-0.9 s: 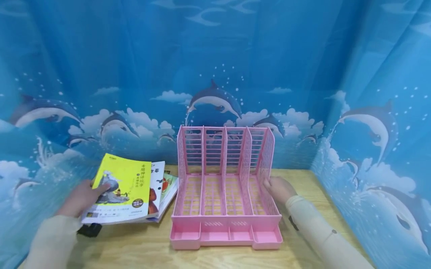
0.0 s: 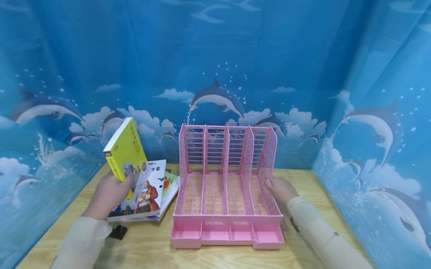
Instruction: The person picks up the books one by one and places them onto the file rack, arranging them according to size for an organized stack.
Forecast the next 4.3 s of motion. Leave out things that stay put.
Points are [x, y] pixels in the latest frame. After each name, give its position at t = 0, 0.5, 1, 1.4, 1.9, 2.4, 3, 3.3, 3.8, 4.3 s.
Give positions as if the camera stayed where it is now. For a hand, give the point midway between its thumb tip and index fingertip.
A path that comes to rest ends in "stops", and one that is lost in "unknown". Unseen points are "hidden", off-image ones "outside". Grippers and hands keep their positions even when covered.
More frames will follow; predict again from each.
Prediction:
yellow book: [127, 161] [126, 157] [137, 147] [169, 152] [183, 154] [188, 159] [195, 161] [198, 164] stops
left hand: [128, 169] [128, 171] [147, 162] [176, 166] [186, 173] [190, 174] [197, 172] [202, 175] [202, 179] [199, 182]

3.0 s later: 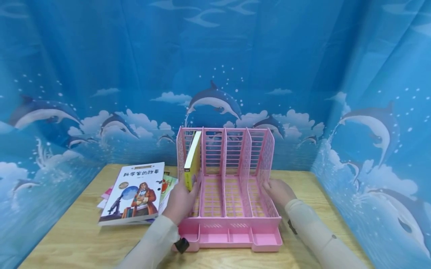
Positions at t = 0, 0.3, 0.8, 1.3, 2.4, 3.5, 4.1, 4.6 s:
yellow book: [193, 163] [196, 167] [198, 168] stops
white book with scientist illustration: [134, 193] [134, 193] [134, 193] [134, 193] [135, 193] [135, 192] [133, 188] [128, 168]
left hand: [195, 175] [200, 177] [199, 181] [197, 184] [114, 193] [114, 196] [111, 189] [112, 171]

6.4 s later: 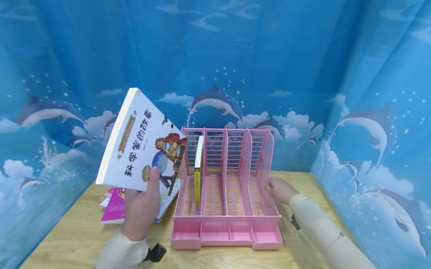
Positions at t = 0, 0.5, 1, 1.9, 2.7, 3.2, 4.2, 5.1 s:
white book with scientist illustration: [145, 145] [172, 151] [183, 154] [201, 167] [200, 169] [197, 170] stops
magenta book: [118, 205] [118, 205] [118, 205] [118, 205] [118, 205] [118, 205] [118, 205] [142, 188]
left hand: [149, 160] [175, 162] [188, 167] [199, 178] [199, 182] [199, 182] [154, 166] [120, 196]

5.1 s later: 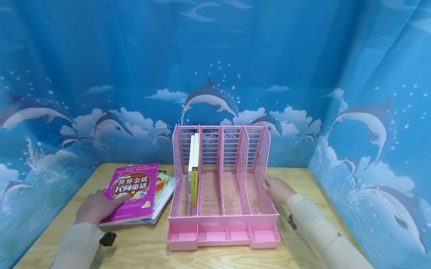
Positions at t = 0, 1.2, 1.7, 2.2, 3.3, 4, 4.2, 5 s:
magenta book: [131, 193] [129, 157] [137, 169] [136, 169] [166, 156] [190, 167] [190, 170] [190, 171]
left hand: [113, 198] [121, 171] [141, 182] [141, 182] [176, 172] [192, 181] stops

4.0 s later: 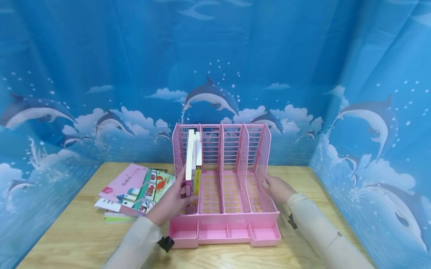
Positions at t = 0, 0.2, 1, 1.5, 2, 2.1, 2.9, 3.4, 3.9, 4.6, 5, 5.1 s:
light pink book with crab illustration: [137, 190] [137, 190] [137, 190] [137, 190] [137, 190] [137, 190] [138, 190] [138, 190] [135, 191] [128, 169] stops
left hand: [192, 180] [193, 179] [191, 181] [190, 183] [165, 180] [152, 180] [106, 200] [110, 199] [107, 193] [114, 172] [126, 179] [125, 181]

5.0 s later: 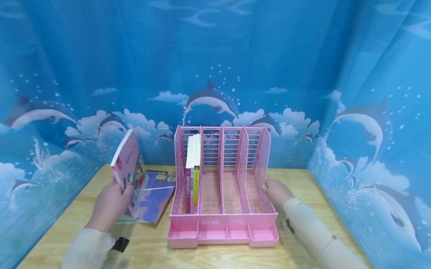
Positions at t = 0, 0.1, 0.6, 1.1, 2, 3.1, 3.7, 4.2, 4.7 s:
light pink book with crab illustration: [131, 170] [130, 171] [123, 172] [122, 162] [215, 155] [221, 167] stops
blue-purple book with white text panel: [150, 197] [150, 197] [150, 197] [150, 197] [150, 197] [150, 197] [150, 197] [144, 190] [139, 194]
left hand: [128, 180] [127, 181] [124, 183] [136, 170] [213, 166] [219, 185] [124, 177] [107, 203] [104, 202]

